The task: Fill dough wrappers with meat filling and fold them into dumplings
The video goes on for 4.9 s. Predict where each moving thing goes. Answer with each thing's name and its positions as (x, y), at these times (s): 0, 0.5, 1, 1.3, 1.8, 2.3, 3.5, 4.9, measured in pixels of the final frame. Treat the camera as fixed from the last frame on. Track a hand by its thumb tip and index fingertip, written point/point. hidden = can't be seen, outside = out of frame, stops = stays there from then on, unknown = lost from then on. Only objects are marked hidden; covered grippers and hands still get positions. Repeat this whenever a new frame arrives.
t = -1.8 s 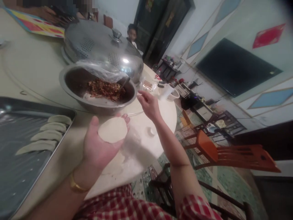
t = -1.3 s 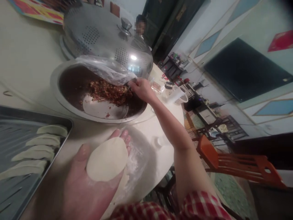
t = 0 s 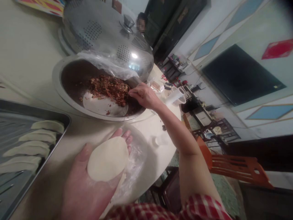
round dough wrapper: (108, 159) (109, 159) (109, 159) (109, 159) (110, 159) (111, 158) (111, 158) (106, 146)
metal spoon: (127, 97) (129, 103) (125, 93) (126, 92) (125, 91) (130, 88) (108, 92) (135, 153)
left hand: (93, 145)/(118, 132) (94, 145)/(118, 132) (95, 146)/(119, 130) (94, 146)/(119, 132) (97, 145)/(120, 132) (99, 145)/(117, 133) (101, 144)/(117, 133) (90, 135)/(111, 126)
right hand: (129, 93)/(127, 97) (134, 87)/(135, 92) (126, 83)/(129, 90) (127, 81)/(131, 91) (127, 77)/(128, 85) (136, 88)/(135, 93) (108, 87)/(108, 91) (164, 163)/(153, 165)

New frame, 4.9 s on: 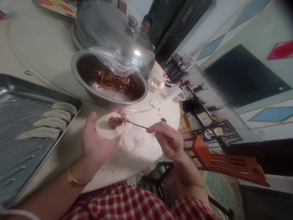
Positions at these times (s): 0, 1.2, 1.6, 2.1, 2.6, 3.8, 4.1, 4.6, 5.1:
round dough wrapper: (110, 125) (110, 125) (110, 126) (114, 126) (116, 127) (118, 124) stops
metal spoon: (133, 123) (135, 121) (138, 120) (141, 119) (139, 120) (142, 121) (145, 119) (146, 115) (139, 124)
left hand: (98, 113)/(114, 111) (98, 113)/(116, 110) (98, 113)/(115, 109) (112, 116)/(117, 110) (118, 116)/(120, 111) (111, 114)/(120, 110) (110, 114)/(120, 109) (107, 116)/(117, 108) (107, 116)/(120, 110)
right hand: (156, 134)/(146, 132) (159, 127)/(153, 124) (160, 122)/(155, 119) (164, 115)/(158, 117) (159, 113)/(155, 116) (164, 122)/(157, 122) (167, 120)/(160, 121) (168, 116)/(161, 116) (161, 131)/(154, 129)

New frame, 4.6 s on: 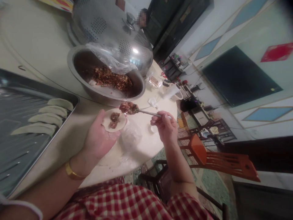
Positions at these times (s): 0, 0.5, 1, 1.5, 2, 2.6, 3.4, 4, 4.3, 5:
metal spoon: (143, 112) (136, 120) (133, 125) (141, 113) (140, 121) (137, 119) (132, 123) (142, 87) (145, 89) (136, 122)
left hand: (105, 113)/(115, 105) (104, 112)/(117, 107) (116, 115)/(120, 107) (113, 113)/(115, 107) (106, 113)/(117, 108) (109, 113)/(118, 108) (107, 116)/(116, 111) (105, 114)/(116, 110) (104, 114)/(117, 109) (102, 113)/(118, 111)
right hand: (164, 113)/(158, 113) (157, 127)/(151, 125) (151, 139)/(142, 138) (163, 113)/(157, 113) (164, 131)/(158, 129) (159, 125)/(152, 123) (149, 116)/(144, 120) (156, 94)/(151, 92) (161, 92)/(156, 92) (156, 124)/(149, 123)

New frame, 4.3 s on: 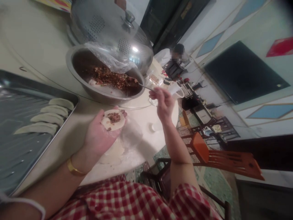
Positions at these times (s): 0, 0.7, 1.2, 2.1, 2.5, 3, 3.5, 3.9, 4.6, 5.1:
metal spoon: (145, 87) (135, 121) (133, 128) (135, 123) (133, 125) (131, 128) (141, 120) (138, 117) (141, 115) (134, 101)
left hand: (104, 113)/(117, 108) (102, 112)/(118, 109) (100, 110)/(117, 109) (100, 110)/(118, 107) (100, 109)/(118, 107) (100, 110)/(118, 108) (100, 109)/(119, 106) (101, 110)/(119, 106) (98, 107)/(120, 106) (92, 104)/(120, 106)
right hand: (160, 90)/(155, 90) (155, 122)/(149, 122) (156, 136)/(148, 134) (154, 129)/(147, 127) (151, 130)/(144, 130) (150, 132)/(144, 132) (163, 131)/(155, 127) (155, 129)/(148, 126) (160, 126)/(152, 124) (157, 89)/(150, 96)

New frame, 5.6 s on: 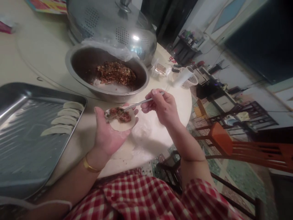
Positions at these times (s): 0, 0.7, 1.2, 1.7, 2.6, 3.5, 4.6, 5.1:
round dough wrapper: (122, 119) (122, 121) (119, 120) (120, 119) (136, 140) (126, 141) (130, 138) (130, 140)
metal spoon: (132, 106) (142, 76) (133, 72) (137, 69) (135, 73) stops
left hand: (97, 105)/(125, 103) (96, 104)/(126, 104) (103, 109)/(121, 107) (105, 109)/(122, 107) (124, 127)/(135, 120) (107, 128)/(131, 121) (111, 125)/(136, 121) (111, 128)/(134, 122)
right hand: (152, 85)/(146, 98) (162, 58)/(155, 73) (133, 63)/(136, 66) (145, 52)/(144, 54) (176, 115)/(170, 115) (145, 166)/(138, 145) (174, 144)/(160, 129) (129, 180)/(125, 154)

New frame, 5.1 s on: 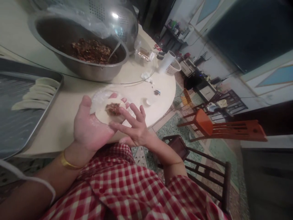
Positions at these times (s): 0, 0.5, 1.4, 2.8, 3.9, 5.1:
round dough wrapper: (110, 111) (111, 112) (116, 114) (111, 111) (106, 109) (112, 118)
left hand: (88, 96)/(114, 95) (92, 98)/(117, 95) (96, 97)/(119, 98) (89, 99)/(115, 95) (79, 94)/(108, 92) (95, 98)/(118, 100)
right hand: (112, 146)/(107, 124) (101, 146)/(98, 118) (154, 94)/(151, 93) (98, 139)/(102, 121) (115, 134)/(112, 119) (124, 125)/(118, 122)

